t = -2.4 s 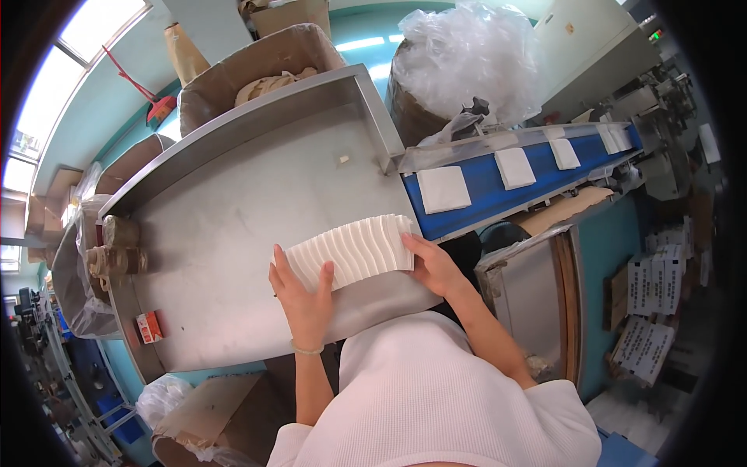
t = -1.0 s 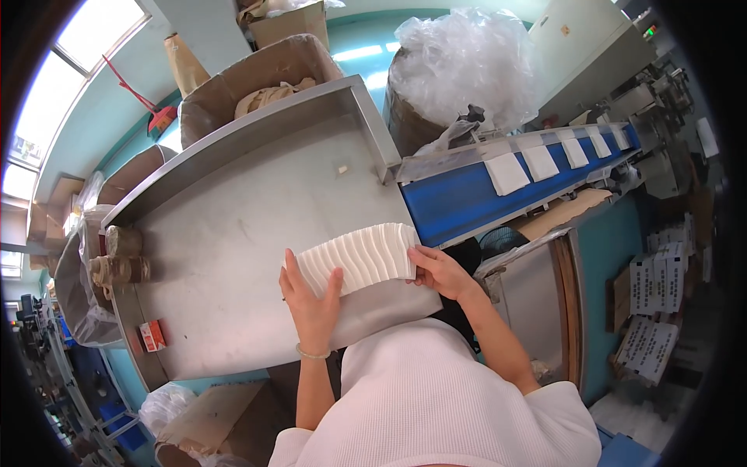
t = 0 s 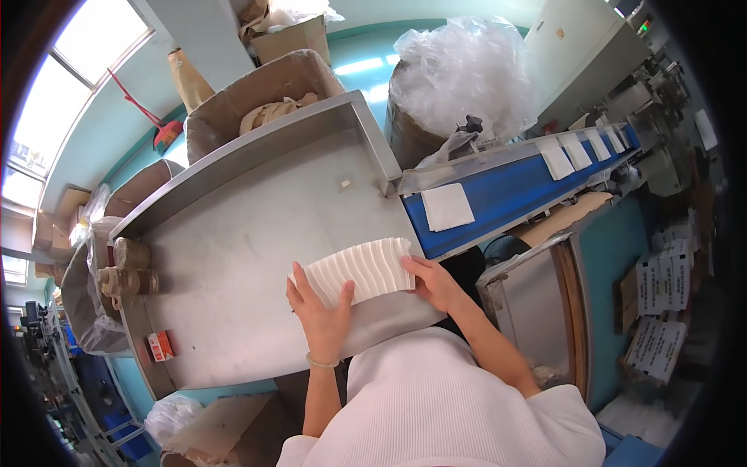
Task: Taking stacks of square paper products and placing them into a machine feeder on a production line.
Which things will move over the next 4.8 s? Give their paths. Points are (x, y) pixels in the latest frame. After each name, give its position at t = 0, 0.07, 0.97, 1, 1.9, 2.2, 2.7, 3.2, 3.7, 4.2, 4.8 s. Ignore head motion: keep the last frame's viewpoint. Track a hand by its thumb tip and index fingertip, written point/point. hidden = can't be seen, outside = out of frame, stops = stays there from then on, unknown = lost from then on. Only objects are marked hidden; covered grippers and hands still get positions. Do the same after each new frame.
small square napkin stack: hidden hidden hidden hidden (397, 263) (420, 238) (483, 192) (483, 192) (483, 192) (483, 192) hidden
small square napkin stack: hidden hidden hidden hidden hidden hidden (408, 272) (426, 222) (563, 162) stops
left hand: (354, 285)/(297, 264) (351, 286)/(293, 266) (389, 280)/(340, 249) (391, 280)/(342, 248) (395, 283)/(347, 247) (390, 283)/(343, 247) (392, 285)/(344, 247) (390, 283)/(349, 247) (391, 284)/(351, 247) (395, 283)/(354, 247) (382, 279)/(325, 258)
right hand: (406, 254)/(392, 261) (403, 268)/(394, 272) (394, 255)/(395, 256) (390, 256)/(391, 257) (395, 255)/(389, 255) (425, 246)/(417, 244) (406, 269)/(395, 272) (435, 239)/(425, 239) (402, 270)/(392, 273) (397, 262)/(389, 266) (399, 251)/(383, 258)

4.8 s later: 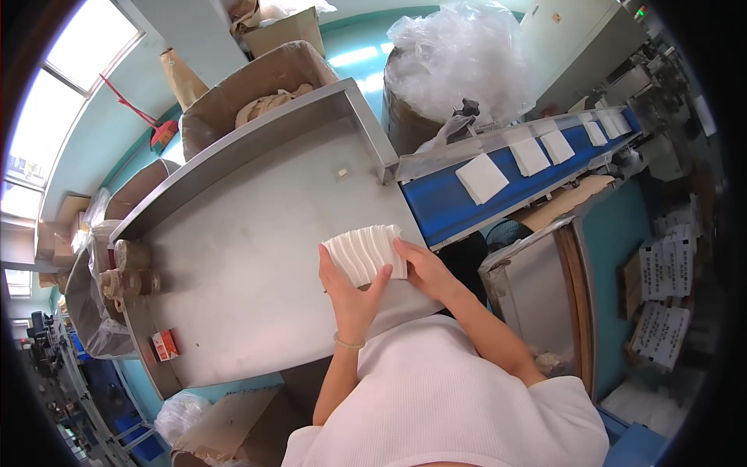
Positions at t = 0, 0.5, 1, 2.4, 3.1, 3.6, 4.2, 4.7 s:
short row of folded white napkins: (364, 255) (381, 255) (365, 257) (368, 261) (384, 262) (385, 261) (382, 262) (376, 254)
small square napkin stack: hidden (411, 247) (410, 219) (532, 154) (532, 154) hidden hidden hidden
small square napkin stack: hidden hidden hidden (414, 213) (515, 164) (515, 164) (515, 164) hidden
left hand: (381, 268)/(323, 249) (397, 272)/(346, 243) (395, 277)/(335, 243) (391, 275)/(347, 248) (395, 273)/(369, 247) (401, 277)/(377, 246) (407, 281)/(365, 246) (374, 265)/(367, 249)
right hand: (398, 239)/(382, 246) (398, 241)/(394, 242) (429, 228)/(419, 228) (424, 231)/(414, 229) (421, 230)/(411, 238) (390, 249)/(384, 251) (383, 256)/(384, 253) (437, 230)/(429, 240)

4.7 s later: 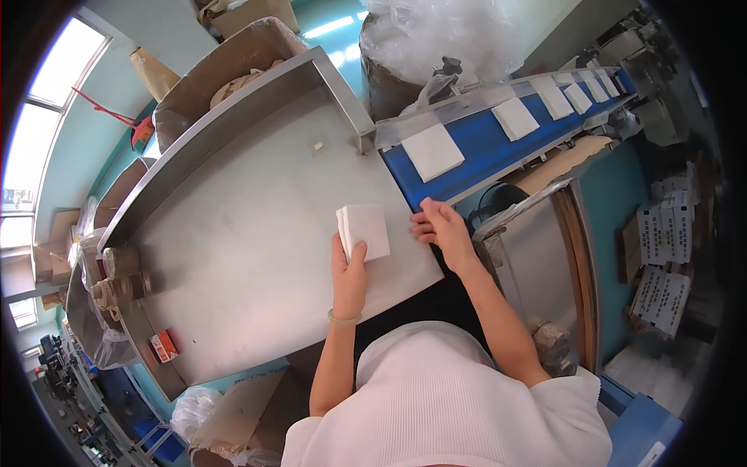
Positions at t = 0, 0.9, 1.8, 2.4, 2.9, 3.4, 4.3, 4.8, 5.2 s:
long row of folded white napkins: hidden (568, 428) (568, 428) (568, 428) (552, 420) (557, 422) (574, 375) (295, 289) (300, 234)
round gray stone weight: hidden (540, 345) (571, 346) (573, 360) (571, 367) stops
round gray stone weight: hidden (551, 370) (570, 337) stops
left hand: (361, 243)/(354, 226) (529, 360)/(560, 340) (567, 361)/(582, 332) (572, 369)/(585, 344) (543, 337)/(541, 329) (543, 368)/(546, 346) (545, 333)/(550, 273) (273, 358)/(253, 351) (323, 317)/(305, 309)
right hand: (427, 201)/(420, 211) (555, 384)/(563, 380) (570, 361)/(576, 356) (584, 350)/(587, 349) (548, 449)/(552, 453) (547, 450)/(547, 452) (561, 410)/(572, 407) (342, 242)/(357, 190) (285, 220)/(279, 201)

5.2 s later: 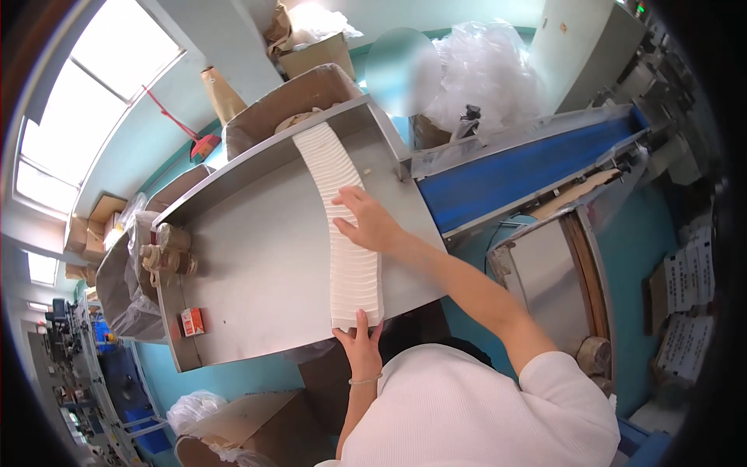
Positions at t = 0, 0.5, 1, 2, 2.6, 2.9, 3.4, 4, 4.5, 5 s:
long row of folded white napkins: (350, 233) (348, 221) (334, 205) (365, 223) (371, 228) (355, 255) (335, 268) stops
round gray stone weight: (594, 355) (600, 357) (584, 425) outside hidden hidden hidden hidden hidden hidden
small square napkin stack: hidden hidden hidden hidden hidden hidden (436, 231) (486, 171) stops
left hand: (360, 314)/(344, 310) (365, 274)/(356, 265) (351, 268)/(326, 244) (337, 286)/(348, 298) (339, 153)/(313, 149) (269, 251)/(246, 269) (242, 296)/(220, 312) (247, 292)/(223, 307) (251, 289)/(225, 305) (237, 294)/(224, 302)
right hand: (339, 220)/(336, 203) (572, 361)/(605, 360) (558, 406)/(580, 419) (403, 298)/(413, 296) (418, 286)/(425, 284) (430, 248)/(450, 213) (439, 226)/(434, 230) (439, 235)/(434, 235) (436, 233)/(428, 234) (420, 222)/(415, 225)

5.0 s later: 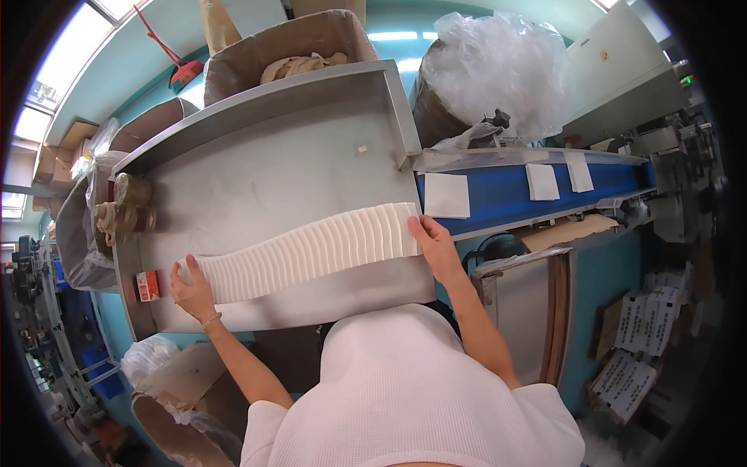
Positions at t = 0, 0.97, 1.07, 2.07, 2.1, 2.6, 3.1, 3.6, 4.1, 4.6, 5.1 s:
long row of folded white napkins: (309, 251) (313, 253) (311, 252) (320, 250) (320, 250) (295, 257) (286, 260) (275, 260) stops
loose bunch of white napkins: hidden hidden hidden (432, 197) (432, 197) (495, 189) (511, 190) (398, 209) (393, 210) (401, 210) (401, 206)
left hand: (190, 258)/(176, 263) (204, 250)/(186, 254) (205, 250)/(187, 255) (213, 245)/(192, 250) (214, 246)/(191, 252) (410, 220)/(410, 217) (384, 231)/(385, 224) (371, 239)/(374, 228) (373, 236)/(375, 225) stops
right hand: (411, 222)/(403, 221) (415, 223)/(406, 222) (417, 235)/(408, 233) (412, 217)/(406, 221) (408, 219)/(404, 222) (503, 182)/(524, 180) (518, 187)/(525, 185) (412, 201)/(424, 181) (402, 197)/(410, 184) (418, 197)/(427, 188) (410, 193)/(419, 190)

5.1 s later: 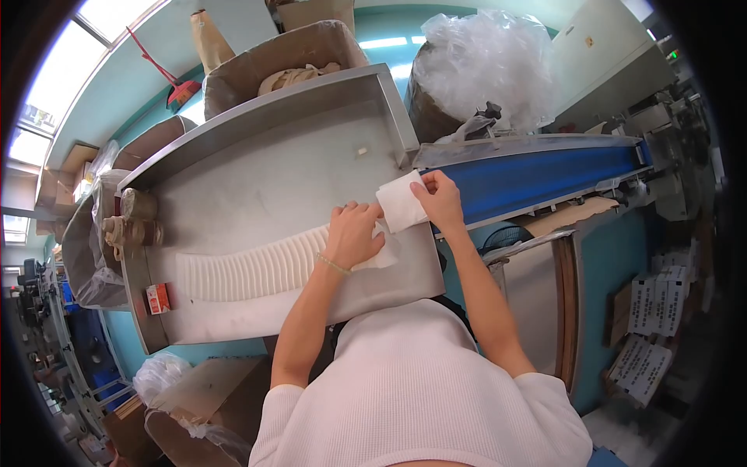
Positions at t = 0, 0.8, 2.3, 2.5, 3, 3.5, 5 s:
long row of folded white napkins: (278, 266) (278, 266) (290, 263) (287, 262) (305, 256) (320, 249) (328, 247)
loose bunch of white napkins: (402, 202) (406, 218) hidden hidden hidden hidden hidden
small square napkin stack: hidden hidden hidden (386, 231) (429, 197) (486, 176) hidden
left hand: (377, 233)/(379, 219) (386, 229)/(374, 196) (169, 229)/(170, 232) (176, 268)/(177, 275) (194, 274)/(195, 267) (225, 258)/(206, 257) (238, 256)/(213, 252)
right hand: (410, 189)/(418, 186) (410, 227)/(419, 205) (375, 239)/(385, 226) (378, 231)/(385, 226) (430, 214)/(422, 214) (438, 224)/(434, 218) (433, 230)/(424, 233)

